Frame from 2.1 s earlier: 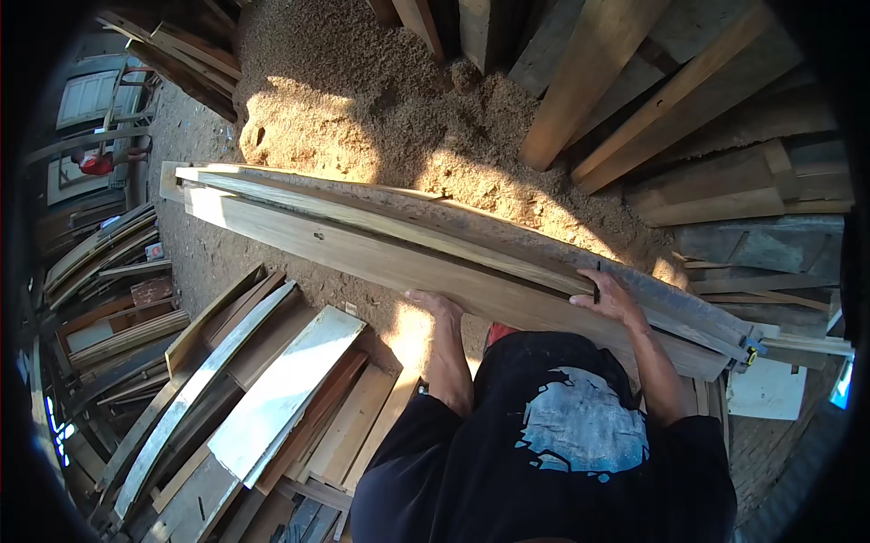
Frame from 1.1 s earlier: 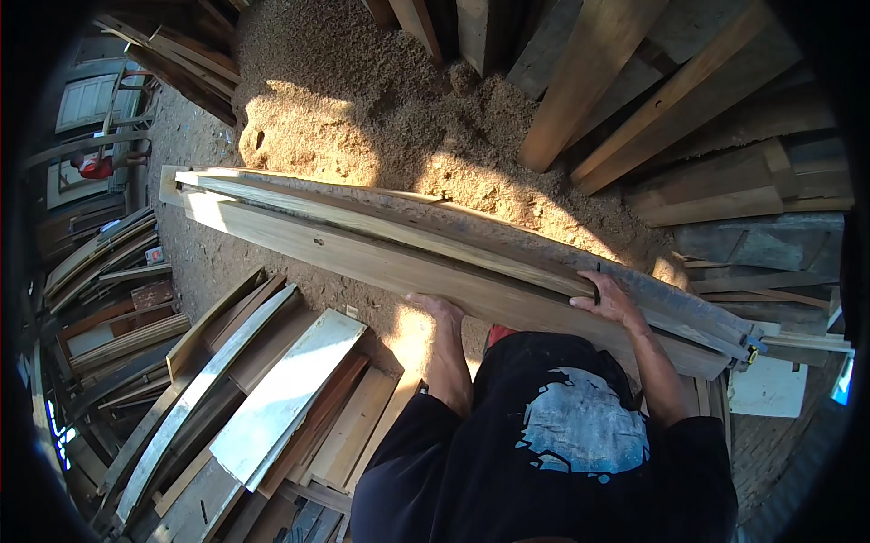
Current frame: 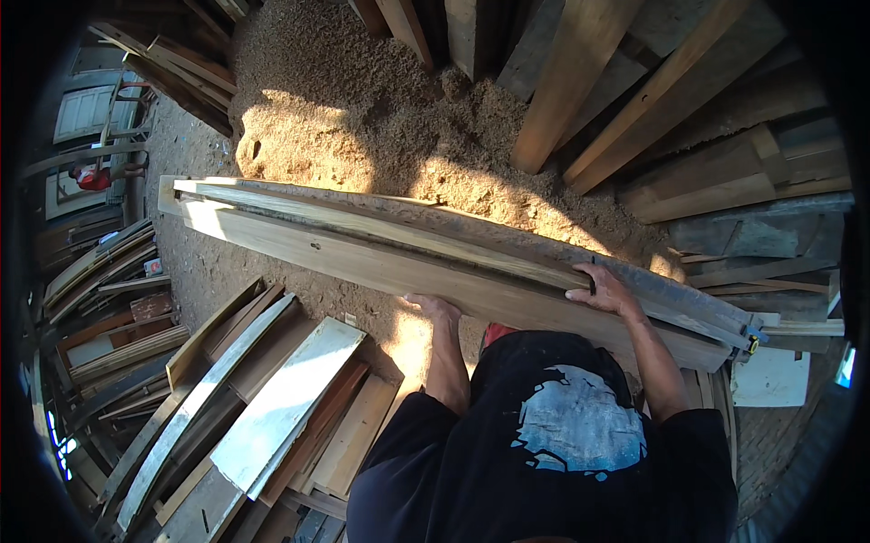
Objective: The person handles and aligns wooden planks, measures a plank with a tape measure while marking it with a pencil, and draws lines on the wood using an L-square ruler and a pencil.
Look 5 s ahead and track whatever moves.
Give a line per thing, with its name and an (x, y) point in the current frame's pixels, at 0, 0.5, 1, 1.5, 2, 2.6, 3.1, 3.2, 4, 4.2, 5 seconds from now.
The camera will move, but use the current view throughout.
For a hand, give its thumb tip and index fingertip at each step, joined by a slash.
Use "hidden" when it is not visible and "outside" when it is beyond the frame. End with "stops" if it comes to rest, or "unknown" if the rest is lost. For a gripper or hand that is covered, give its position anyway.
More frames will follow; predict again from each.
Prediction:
long wooden plank with several holes: (412, 238) (413, 238) (412, 237) (402, 225) (402, 223) (401, 215) (398, 215) (401, 213) (419, 228) (422, 221) (427, 214)
long wooden plank with one dark knot: (402, 273) (404, 273) (405, 269) (403, 261) (403, 259) (409, 253) (406, 252) (410, 249) (414, 258) (415, 258) (421, 251)
dark pencil: (593, 282) (593, 283) (594, 279) (597, 274) (595, 270) (594, 275) (592, 277) (593, 277) (591, 279) (597, 261) (605, 253)
left hand: (404, 290)/(421, 274) (404, 294)/(423, 267) (405, 290)/(425, 267) (411, 285)/(429, 267) (411, 281)/(429, 262) (414, 277)/(432, 264) (413, 276)/(432, 262) (416, 273)/(433, 262) (409, 277)/(430, 260) (410, 276)/(431, 261) (415, 272)/(433, 257)
right hand: (569, 297)/(577, 265) (568, 298)/(577, 265) (570, 294)/(578, 263) (575, 293)/(580, 262) (573, 290)/(579, 261) (575, 290)/(582, 259) (575, 291)/(582, 259) (577, 291)/(585, 259) (575, 291)/(581, 261) (584, 276)/(586, 250) (590, 267)/(593, 246)

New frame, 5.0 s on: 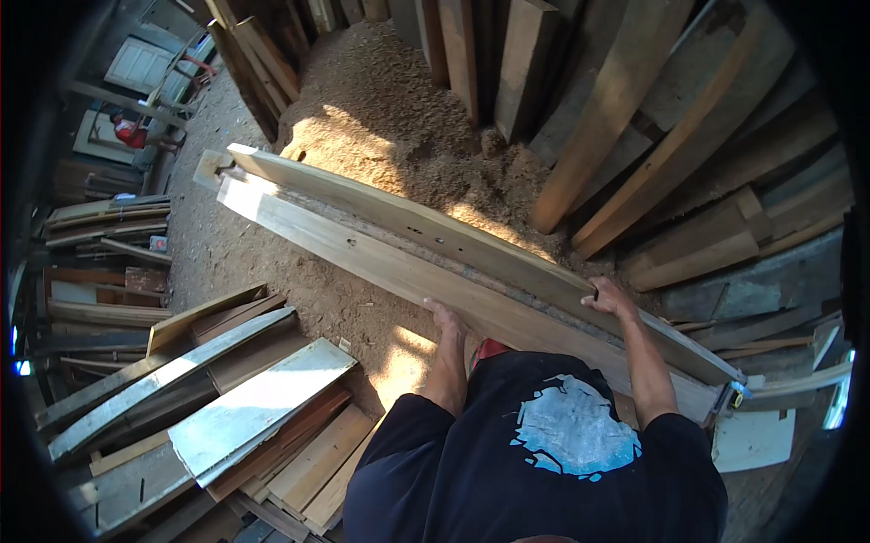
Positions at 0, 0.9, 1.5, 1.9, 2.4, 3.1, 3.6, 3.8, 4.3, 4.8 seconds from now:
long wooden plank with several holes: (446, 244) (472, 259) (481, 260) (483, 260) (484, 258) (447, 247) stops
long wooden plank with one dark knot: (431, 282) (456, 297) (458, 296) (453, 293) (448, 291) (439, 286) (431, 285) stops
dark pencil: (597, 293) (566, 290) (564, 291) (564, 292) (565, 290) (579, 297) (585, 294) (584, 294) (585, 295) (587, 287)
left hand: (423, 299)/(440, 291) (407, 293)/(429, 284) (406, 293)/(431, 282) (402, 296)/(428, 281) (418, 294)/(430, 276) (413, 299)/(431, 294) (416, 293)/(422, 298) (419, 292)/(426, 297) stops
right hand: (583, 304)/(587, 288) (565, 298)/(569, 287) (560, 299)/(568, 282) (559, 300)/(567, 285) (561, 298)/(568, 285) (569, 304)/(577, 286) (573, 304)/(581, 287) (573, 305)/(582, 289) (574, 304)/(581, 285) (576, 299)/(584, 281)

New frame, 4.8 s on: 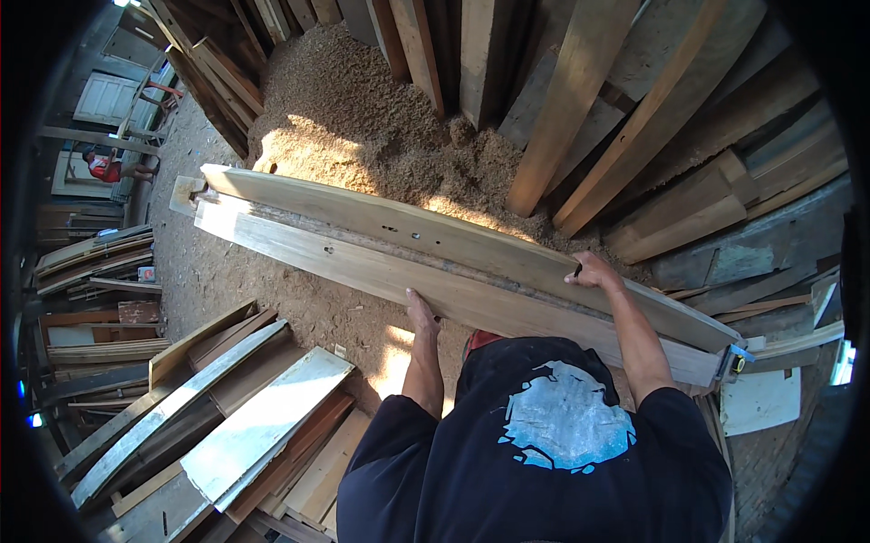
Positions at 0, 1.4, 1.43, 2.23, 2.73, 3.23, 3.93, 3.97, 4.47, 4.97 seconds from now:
long wooden plank with several holes: (428, 235) (453, 248) (452, 246) (452, 247) (452, 245) (449, 247) (461, 263) (461, 265) (460, 265) (454, 266)
dark pencil: (578, 269) (551, 277) (551, 276) (583, 270) (584, 270) (576, 282) (577, 289) stops
left hand: (409, 287)/(418, 290) (502, 270)/(497, 246) (501, 270)/(497, 245) (503, 269)/(496, 244) (501, 269)/(495, 244) (490, 277)/(499, 257) (484, 288)/(502, 275) stops
right hand: (567, 282)/(574, 263) (559, 283)/(557, 272) (559, 282)/(558, 271) (576, 285)/(576, 276) (578, 286)/(578, 278) (572, 297)/(571, 288) (566, 313)/(572, 298) stops

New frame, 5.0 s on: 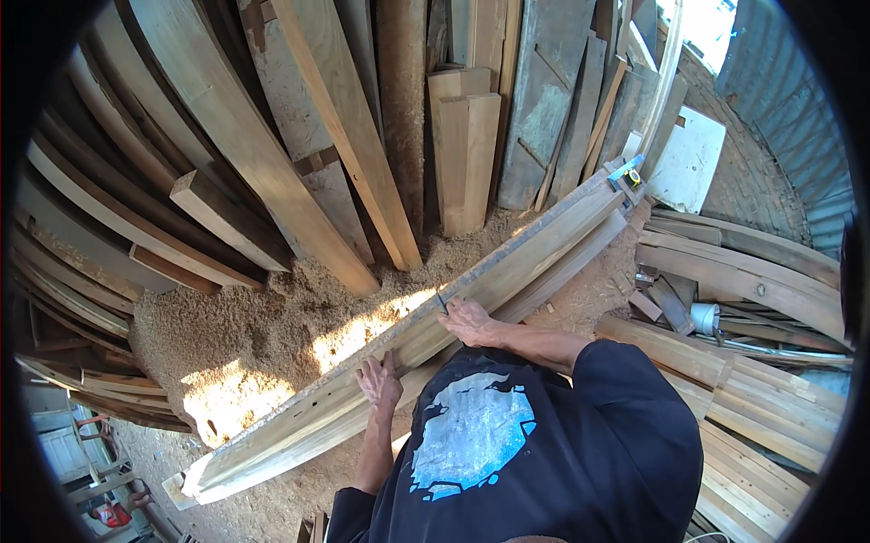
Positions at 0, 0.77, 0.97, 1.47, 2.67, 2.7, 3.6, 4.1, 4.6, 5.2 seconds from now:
long wooden plank with several holes: (349, 387) (323, 400) (324, 396) (325, 396) (301, 384) (301, 384) (332, 380) (333, 380) (329, 385) (327, 383)
long wooden plank with one dark knot: (352, 424) (352, 424) (352, 424) (340, 422) (319, 429) (319, 429) (319, 429) (319, 429) (331, 424) (333, 424)
dark pencil: (443, 304) (429, 320) (426, 320) (427, 317) (408, 293) (408, 293) (424, 303) (405, 318) (418, 305) (473, 311)
left hand: (388, 374)/(388, 353) (401, 361)/(395, 350) (404, 361)/(394, 348) (353, 408)/(340, 436) (348, 347)/(326, 341) (348, 344)/(326, 340) (356, 334)/(349, 348) (344, 430)/(357, 435) (354, 436)/(365, 425) (353, 436)/(362, 422)
right hand: (458, 328)/(450, 318) (448, 346)/(427, 324) (445, 335)/(425, 324) (445, 331)/(430, 322) (413, 306)/(405, 291) (410, 306)/(403, 289) (415, 313)/(411, 299) (395, 326)/(392, 311) (420, 325)/(406, 307) (478, 329)/(463, 312)

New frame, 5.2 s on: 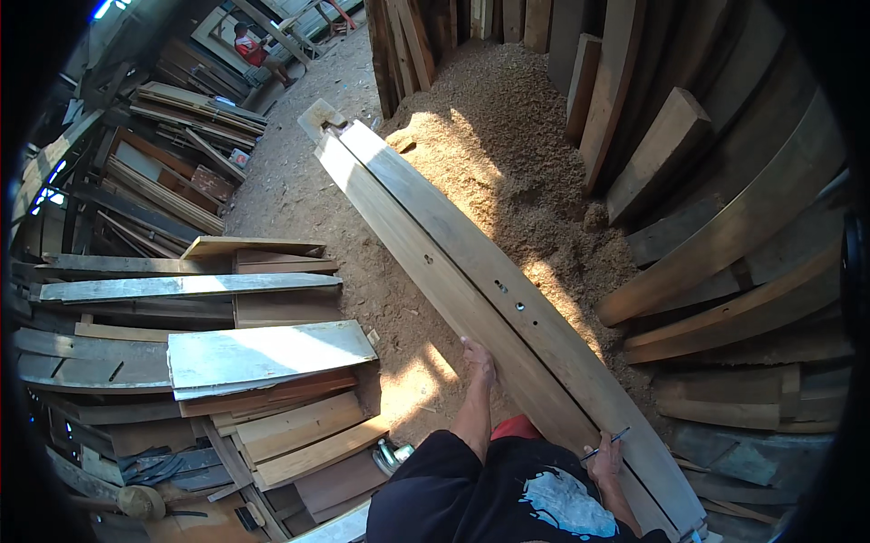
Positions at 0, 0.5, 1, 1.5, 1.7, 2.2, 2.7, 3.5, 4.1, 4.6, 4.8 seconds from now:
long wooden plank with several holes: (525, 307) (525, 307) (525, 307) (525, 306) (526, 307) (523, 304) (525, 305) (528, 286) (524, 287) (504, 288) (502, 289)
long wooden plank with one dark knot: (487, 330) (485, 330) (480, 331) (491, 330) (494, 330) (498, 324) (495, 313) (490, 314) (490, 314) (481, 301) (488, 312)
dark pencil: (605, 444) (605, 442) (600, 441) (623, 406) (621, 401) (621, 394) (628, 398) (662, 392) (639, 385) (627, 399) (621, 404)
left hand: (461, 336)/(473, 337) (462, 336)/(472, 337) (471, 332)/(477, 338) (502, 339)/(490, 343) (503, 338)/(490, 343) (523, 329)/(498, 330) (520, 327)/(488, 311) (534, 294)/(529, 289) (529, 303)/(517, 300) (534, 311)/(499, 289) (564, 380)/(587, 350)
right hand: (587, 451)/(603, 434) (587, 449)/(602, 433) (584, 450)/(601, 436) (616, 405)/(635, 391) (610, 400)/(626, 386) (609, 397)/(622, 388) (611, 401)/(619, 393) (643, 389)/(658, 396) (628, 380)/(632, 391) (599, 387)/(589, 403) (602, 381)/(585, 397)

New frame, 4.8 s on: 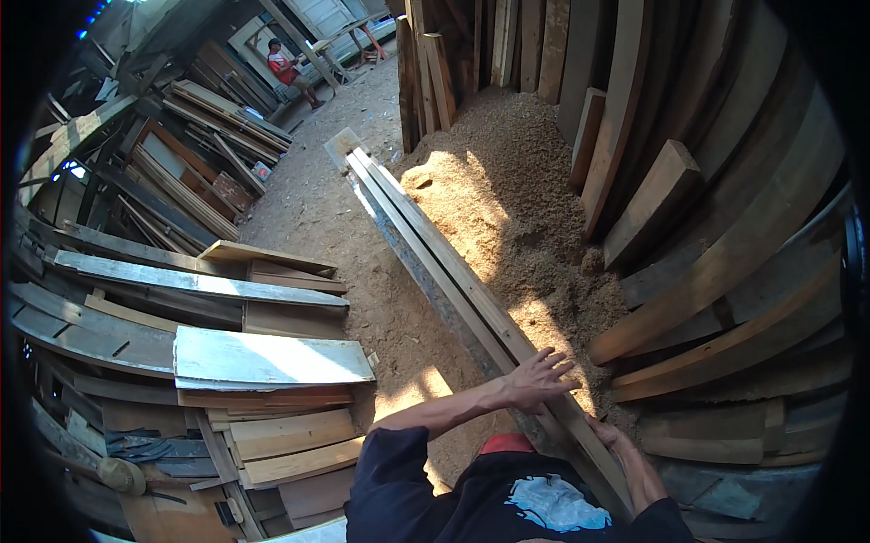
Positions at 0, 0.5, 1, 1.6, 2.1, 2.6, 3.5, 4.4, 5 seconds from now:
long wooden plank with several holes: (500, 323) (499, 330) (500, 340) (520, 369) (547, 411) (583, 468) (586, 468) (516, 346) (468, 267)
long wooden plank with one dark knot: (484, 338) (485, 340) (488, 351) (541, 411) (585, 471) (610, 512) (612, 512) (507, 376) (436, 284)
dark pencil: (602, 435) (588, 447) (593, 449) (591, 457) outside outside outside (596, 464) (518, 354)
left hand: (547, 405)/(570, 379) (547, 406)/(560, 402) (532, 421)/(558, 410) (528, 419)/(562, 410) (559, 465)/(592, 477) (582, 502)/(608, 512) (578, 495)/(603, 507) (531, 469)/(555, 452) (419, 422)/(413, 411)
right hand: (586, 413)/(570, 428) (572, 448)/(581, 433) (559, 465)/(587, 441) (576, 457)/(596, 451) outside outside outside (573, 466)/(598, 449) (496, 362)/(529, 330)

